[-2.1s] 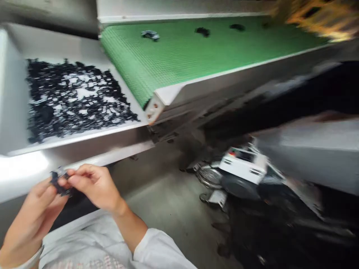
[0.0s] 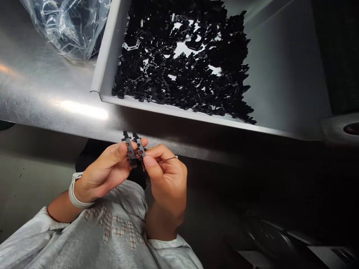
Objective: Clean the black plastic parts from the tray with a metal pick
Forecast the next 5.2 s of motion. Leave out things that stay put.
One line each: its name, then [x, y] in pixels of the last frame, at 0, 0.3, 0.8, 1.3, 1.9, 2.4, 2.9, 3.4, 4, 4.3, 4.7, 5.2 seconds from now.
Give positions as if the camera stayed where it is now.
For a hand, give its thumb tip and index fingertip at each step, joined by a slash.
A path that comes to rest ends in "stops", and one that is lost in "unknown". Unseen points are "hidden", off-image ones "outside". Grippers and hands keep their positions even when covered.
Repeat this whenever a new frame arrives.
pair of curved black plastic parts: [134, 149] [136, 157] [138, 164] [143, 161] [146, 156] [146, 154] [113, 144] [114, 155] [132, 146] [134, 145] stops
thin metal pick: [167, 159] [161, 165] [179, 166] [177, 166] [174, 159] [175, 158] [181, 154] [154, 165] [163, 165] [161, 165] [162, 165] [157, 169]
left hand: [128, 140]/[134, 149] [133, 157]/[142, 162] [139, 170]/[147, 173] [136, 170]/[148, 167] [135, 165]/[148, 164] [141, 159]/[143, 159] [119, 162]/[122, 154] [97, 156]/[106, 165] [124, 142]/[128, 158] [127, 139]/[132, 152] [126, 138]/[133, 149] [131, 139]/[144, 146]
right hand: [139, 154]/[141, 166] [125, 172]/[139, 170] [144, 176]/[147, 162] [153, 171]/[146, 163] [143, 157]/[151, 162] [146, 160]/[158, 144] [161, 158]/[161, 147] [132, 167]/[124, 157] [136, 158]/[138, 159] [135, 155]/[137, 159] [137, 155]/[138, 157] [140, 156]/[133, 141]

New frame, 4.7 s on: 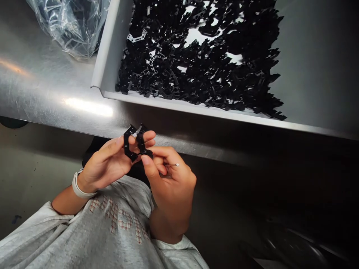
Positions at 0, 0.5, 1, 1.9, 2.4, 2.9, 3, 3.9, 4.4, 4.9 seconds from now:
pair of curved black plastic parts: [136, 143] [138, 141] [140, 146] [143, 147] [144, 146] [147, 140] [145, 140] [143, 148] [145, 148] [143, 143]
thin metal pick: [168, 165] [161, 169] [165, 177] [166, 188] [170, 187] [161, 186] [162, 191] [183, 176] [177, 163] [159, 161]
left hand: [128, 135]/[136, 147] [134, 137]/[147, 145] [135, 140]/[145, 149] [138, 141]/[146, 147] [140, 138]/[147, 143] [143, 140]/[154, 146] [142, 139]/[152, 147] [139, 137]/[141, 144] [143, 138]/[141, 145] [140, 136]/[148, 142]
right hand: [141, 153]/[141, 156] [144, 155]/[135, 139] [141, 161]/[140, 154] [144, 163]/[141, 156] [143, 161]/[142, 157] [134, 161]/[134, 147] [136, 161]/[134, 152] [141, 168]/[144, 157] [153, 152]/[151, 169] [134, 153]/[139, 150]

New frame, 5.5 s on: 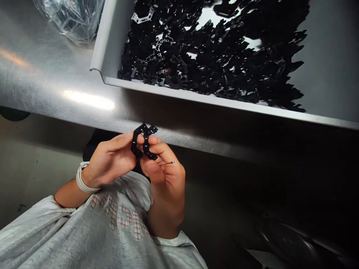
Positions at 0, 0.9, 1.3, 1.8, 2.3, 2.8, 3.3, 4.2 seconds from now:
pair of curved black plastic parts: [143, 141] [148, 148] [148, 150] [43, 105] hidden hidden hidden hidden
pair of curved black plastic parts: hidden hidden hidden hidden hidden hidden [151, 39] [156, 159]
thin metal pick: [165, 164] [191, 152] [194, 150] [201, 148] [200, 157] [197, 164] [201, 166] [222, 194]
left hand: [142, 132]/[142, 141] [143, 143]/[145, 161] [145, 144]/[145, 161] [33, 87]/[61, 112] outside [160, 72]/[153, 66] [152, 59]/[154, 52] [156, 158]/[157, 133]
right hand: [144, 156]/[138, 158] [152, 144]/[157, 149] [153, 146]/[159, 150] [181, 140]/[162, 145] [181, 146]/[161, 156] [181, 152]/[161, 161] [185, 154]/[164, 161] [175, 160]/[163, 136]

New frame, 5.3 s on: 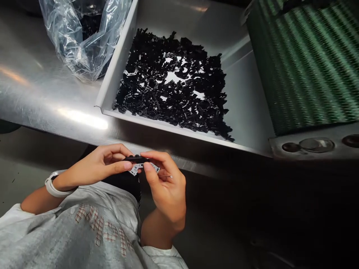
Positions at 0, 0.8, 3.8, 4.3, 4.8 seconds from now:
pair of curved black plastic parts: [139, 163] [127, 165] [129, 167] [127, 166] [126, 168]
thin metal pick: [164, 176] [168, 179] hidden [165, 189] [163, 190]
left hand: [138, 165]/[133, 164] [118, 163]/[116, 173] [124, 183]/[122, 182] [123, 181]/[121, 181] [121, 183]/[121, 183]
right hand: [142, 161]/[137, 156] [135, 166]/[137, 167] unknown

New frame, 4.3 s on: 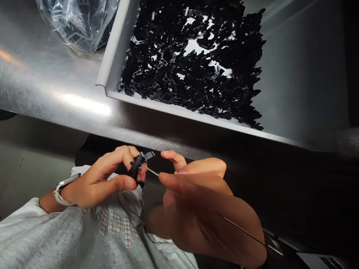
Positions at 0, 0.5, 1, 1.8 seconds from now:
right hand: [162, 173]/[154, 188] [170, 175]/[169, 190] [135, 171]/[142, 180] [174, 161]/[165, 184]

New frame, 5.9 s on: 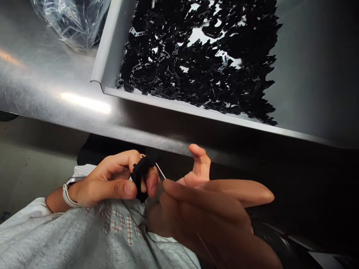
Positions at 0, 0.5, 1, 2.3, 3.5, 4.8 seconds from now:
pair of curved black plastic parts: [142, 176] [140, 175] [135, 169] [147, 171] [149, 170] [138, 158]
thin metal pick: hidden hidden hidden [173, 155] [180, 156] [164, 149]
left hand: [138, 188]/[130, 191] [137, 185]/[131, 190] [126, 173]/[135, 185] [140, 176]/[138, 186] [143, 177]/[145, 187] [128, 158]/[128, 173]

